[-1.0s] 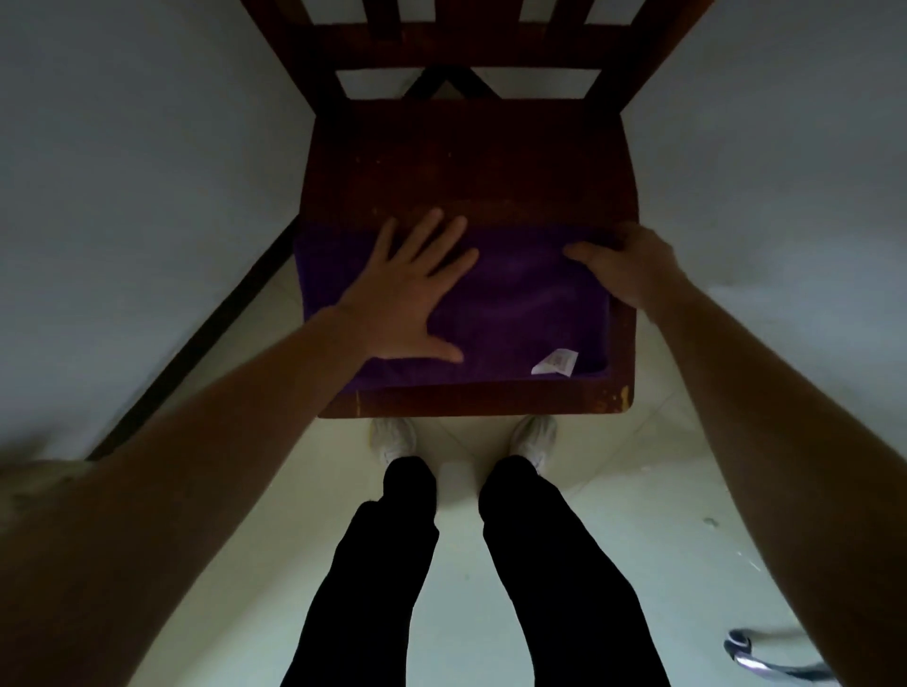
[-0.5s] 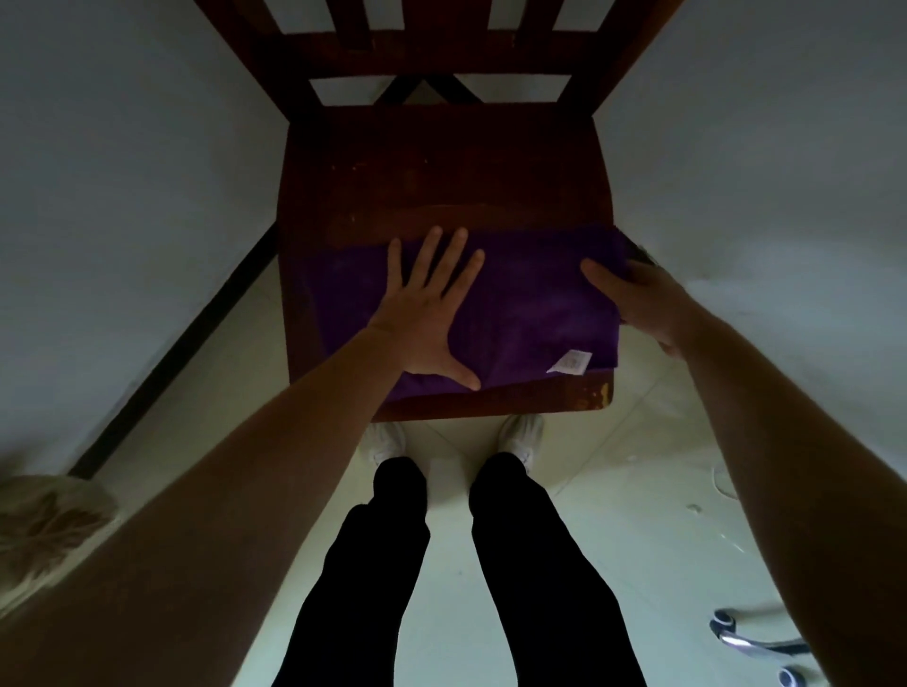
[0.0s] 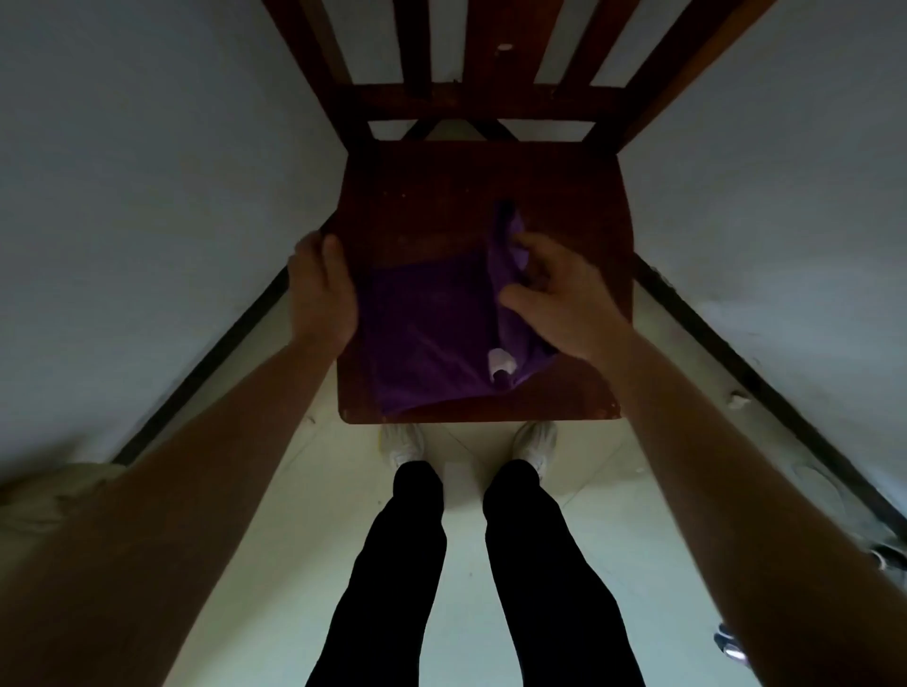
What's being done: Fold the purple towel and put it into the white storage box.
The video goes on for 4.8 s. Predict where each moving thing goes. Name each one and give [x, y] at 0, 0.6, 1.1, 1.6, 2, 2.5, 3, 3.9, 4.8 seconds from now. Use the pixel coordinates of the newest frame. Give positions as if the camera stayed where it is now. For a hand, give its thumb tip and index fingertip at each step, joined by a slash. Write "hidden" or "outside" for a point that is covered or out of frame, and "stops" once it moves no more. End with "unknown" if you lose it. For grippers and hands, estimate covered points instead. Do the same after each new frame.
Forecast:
purple towel: [451, 323] [417, 331] [418, 336] [423, 337] [574, 295] hidden hidden hidden hidden
left hand: [331, 237]/[338, 245] [341, 280]/[321, 269] [362, 288]/[343, 291] [403, 324]/[361, 308] [528, 324]/[525, 215] unknown
right hand: [500, 291]/[508, 237] [460, 308]/[455, 279] [455, 313]/[474, 297] [464, 323]/[479, 293] [658, 333]/[641, 251] unknown

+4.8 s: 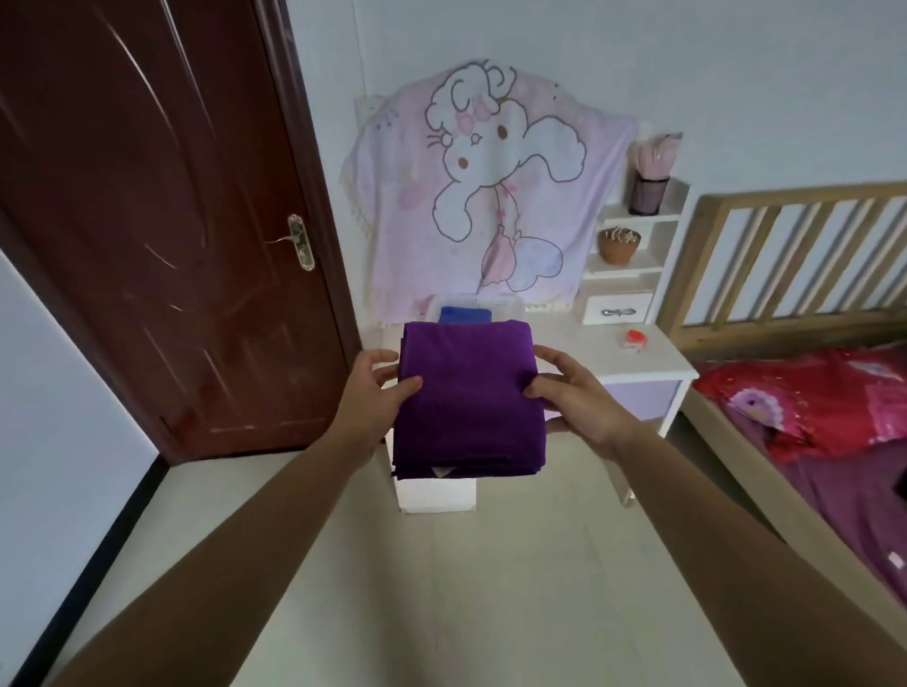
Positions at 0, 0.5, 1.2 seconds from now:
purple towel: [469, 398] [482, 287] [467, 303]
left hand: [421, 376]/[400, 358] [456, 274]/[450, 271] [444, 302]/[445, 295]
right hand: [528, 391]/[525, 350] [514, 282]/[515, 271] [490, 303]/[488, 298]

